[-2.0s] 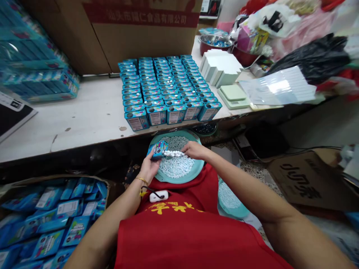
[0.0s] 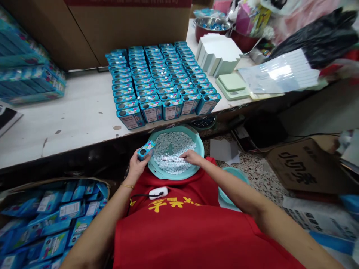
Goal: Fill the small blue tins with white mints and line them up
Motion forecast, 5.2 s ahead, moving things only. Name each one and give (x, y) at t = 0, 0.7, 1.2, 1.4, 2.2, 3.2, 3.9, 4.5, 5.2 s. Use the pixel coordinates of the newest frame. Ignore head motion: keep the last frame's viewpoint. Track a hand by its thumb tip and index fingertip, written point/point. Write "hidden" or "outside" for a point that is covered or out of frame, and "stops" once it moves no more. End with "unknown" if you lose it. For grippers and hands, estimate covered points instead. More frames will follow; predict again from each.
small blue tin: (146, 151) (161, 152) (152, 153) (152, 152) (158, 153) (152, 153) (154, 154) (156, 154) (144, 156)
narrow metal scoop: (173, 158) (170, 148) (174, 154) (174, 163) (170, 151) (175, 163) (168, 149) (169, 149) (175, 161)
left hand: (152, 156)/(147, 150) (162, 159)/(161, 149) (155, 158)/(150, 151) (156, 157)/(151, 150) (158, 158)/(158, 149) (156, 157)/(150, 150) (157, 157)/(155, 149) (158, 158)/(157, 150) (145, 162)/(142, 154)
right hand: (186, 160)/(179, 159) (174, 146)/(171, 143) (182, 155)/(179, 156) (179, 165)/(176, 166) (181, 148)/(175, 150) (180, 164)/(175, 164) (181, 149)/(176, 151) (181, 146)/(178, 147) (181, 164)/(177, 166)

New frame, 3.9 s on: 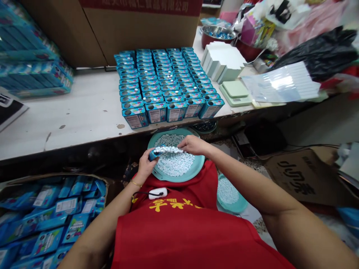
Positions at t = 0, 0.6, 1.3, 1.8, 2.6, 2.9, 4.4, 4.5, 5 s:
small blue tin: (155, 154) (157, 154) (145, 156) (149, 156) (123, 151) (105, 119) (106, 113) stops
small blue tin: hidden hidden hidden hidden hidden hidden (115, 191) (132, 198) (138, 197)
narrow metal scoop: (169, 150) (171, 150) (175, 163) (171, 156) (186, 153) (175, 157) (176, 156) (177, 154) (174, 158)
left hand: (158, 158)/(156, 149) (159, 158)/(158, 150) (147, 162)/(144, 154) (150, 160)/(151, 152) (127, 157)/(119, 149) (108, 120)/(101, 115) (108, 191)/(113, 187) (121, 194)/(124, 187) (130, 211)/(142, 181)
right hand: (183, 150)/(177, 153) (183, 148)/(180, 149) (181, 166)/(177, 167) (183, 156)/(176, 157) (197, 156)/(191, 155) (181, 162)/(176, 158) (183, 159)/(179, 158) (184, 156)/(181, 154) (180, 163)/(177, 164)

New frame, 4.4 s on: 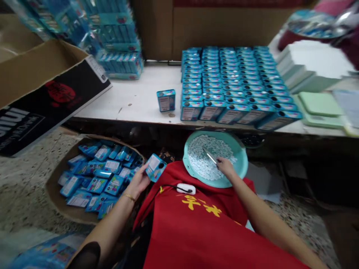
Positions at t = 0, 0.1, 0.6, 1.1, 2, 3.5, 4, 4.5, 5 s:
small blue tin: (155, 167) (166, 178) (173, 180) (192, 153) (200, 150) (200, 149) (195, 145) (193, 145) (198, 150)
narrow metal scoop: (210, 157) (212, 156) (208, 159) (214, 157) (223, 144) (216, 148) (207, 163) (212, 160) (216, 150)
left hand: (150, 164)/(153, 163) (160, 171)/(161, 166) (166, 188)/(178, 167) (192, 165)/(190, 144) (199, 155)/(197, 149) (199, 153)/(199, 146) (196, 151)/(192, 145) (195, 150)/(191, 144) (198, 154)/(198, 147)
right hand: (218, 163)/(214, 161) (221, 161)/(216, 158) (214, 166)/(209, 165) (223, 166)/(216, 162) (236, 145)/(230, 144) (228, 147)/(222, 145) (213, 166)/(208, 165) (225, 168)/(216, 164) (229, 151)/(223, 149)

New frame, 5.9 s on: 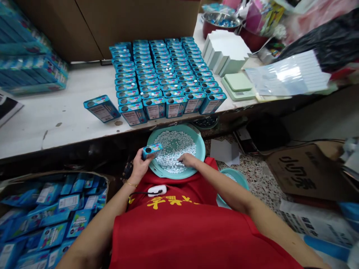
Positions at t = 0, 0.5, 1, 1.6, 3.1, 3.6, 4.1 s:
small blue tin: (151, 151) (153, 152) (155, 154) (152, 156) (152, 154) (107, 130) (99, 115)
narrow metal scoop: (169, 150) (170, 151) (168, 151) (180, 148) (180, 150) (186, 156) hidden
left hand: (153, 156)/(149, 150) (157, 156)/(153, 149) (157, 157)/(156, 150) (151, 161)/(148, 153) (149, 159)/(150, 151) (113, 136)/(107, 129) (109, 120)/(84, 102)

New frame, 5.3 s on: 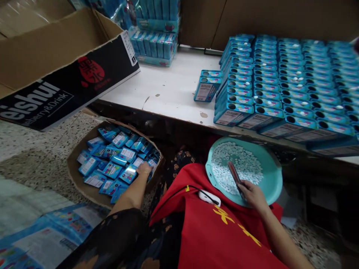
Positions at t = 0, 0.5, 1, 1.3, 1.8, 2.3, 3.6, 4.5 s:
small blue tin: hidden (157, 162) (188, 183) (186, 184) (207, 159) (227, 154) (228, 155) (231, 157)
narrow metal scoop: (234, 175) (233, 173) (242, 170) (254, 161) (259, 165) (265, 170) hidden (257, 167)
left hand: (153, 166)/(148, 162) (156, 164)/(150, 153) (184, 188)/(194, 172) (183, 184)/(196, 182) (209, 162)/(203, 153) (226, 159)/(224, 150) (227, 161)/(224, 150) (228, 162)/(232, 154)
right hand: (237, 184)/(236, 185) (238, 183)/(234, 182) (252, 179)/(244, 176) (259, 175)/(252, 172) unknown

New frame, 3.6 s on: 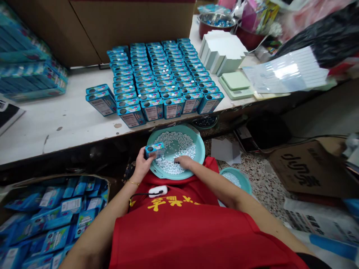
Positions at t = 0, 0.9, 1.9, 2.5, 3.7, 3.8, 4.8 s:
narrow metal scoop: hidden (170, 149) (177, 162) (170, 151) (176, 162) (174, 160) (176, 154)
left hand: (155, 155)/(151, 148) (158, 155)/(158, 147) (154, 154)/(149, 147) (157, 156)/(156, 147) (151, 156)/(146, 149) (151, 156)/(146, 149) (152, 158)/(149, 150)

